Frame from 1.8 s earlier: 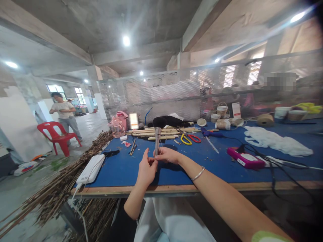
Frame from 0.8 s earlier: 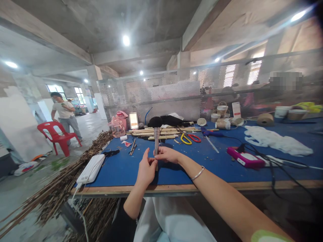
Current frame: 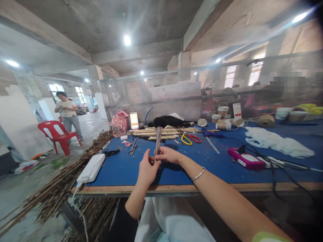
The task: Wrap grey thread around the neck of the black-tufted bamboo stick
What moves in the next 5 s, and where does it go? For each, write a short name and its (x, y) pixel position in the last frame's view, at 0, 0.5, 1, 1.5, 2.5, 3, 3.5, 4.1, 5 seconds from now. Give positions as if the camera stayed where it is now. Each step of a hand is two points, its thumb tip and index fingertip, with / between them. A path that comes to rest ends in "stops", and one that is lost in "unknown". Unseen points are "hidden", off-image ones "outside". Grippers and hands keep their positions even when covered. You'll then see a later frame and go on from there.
black-tufted bamboo stick: (158, 137) (158, 137) (157, 137) (159, 137) (158, 136) (159, 136) (156, 135) (150, 137) (150, 138)
left hand: (158, 161)/(150, 149) (158, 161)/(150, 150) (156, 160)/(151, 149) (157, 160)/(149, 149) (158, 161)/(149, 149) (157, 160)/(149, 148) (155, 156)/(149, 148) (148, 157)/(142, 150) (149, 159)/(146, 151)
right hand: (154, 159)/(155, 155) (154, 159)/(155, 156) (154, 158)/(156, 156) (154, 158)/(155, 156) (155, 159)/(154, 156) (154, 158)/(154, 158) (155, 156)/(152, 155) (151, 161)/(149, 158) (149, 161)/(147, 160)

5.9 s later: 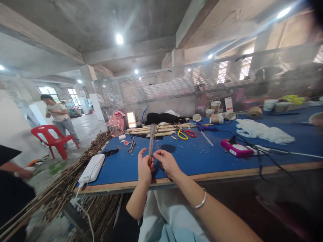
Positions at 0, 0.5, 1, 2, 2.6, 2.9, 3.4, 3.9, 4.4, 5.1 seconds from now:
black-tufted bamboo stick: (152, 134) (157, 136) (163, 134) (147, 132) (149, 131) (150, 131) (158, 131) (153, 129) (160, 130) (157, 132)
left hand: (149, 155)/(146, 149) (147, 150)/(151, 148) (159, 159)/(157, 158) (157, 156)/(158, 155) (158, 157)/(158, 154) (158, 156)/(158, 154) (157, 157)/(158, 154) (156, 155)/(160, 155) (157, 155)/(159, 153) (158, 158)/(154, 152)
right hand: (153, 154)/(155, 156) (153, 157)/(151, 156) (157, 149)/(155, 151) (153, 151)/(151, 152) (152, 151)/(151, 151) (153, 151)/(152, 149) (154, 153)/(153, 152) stops

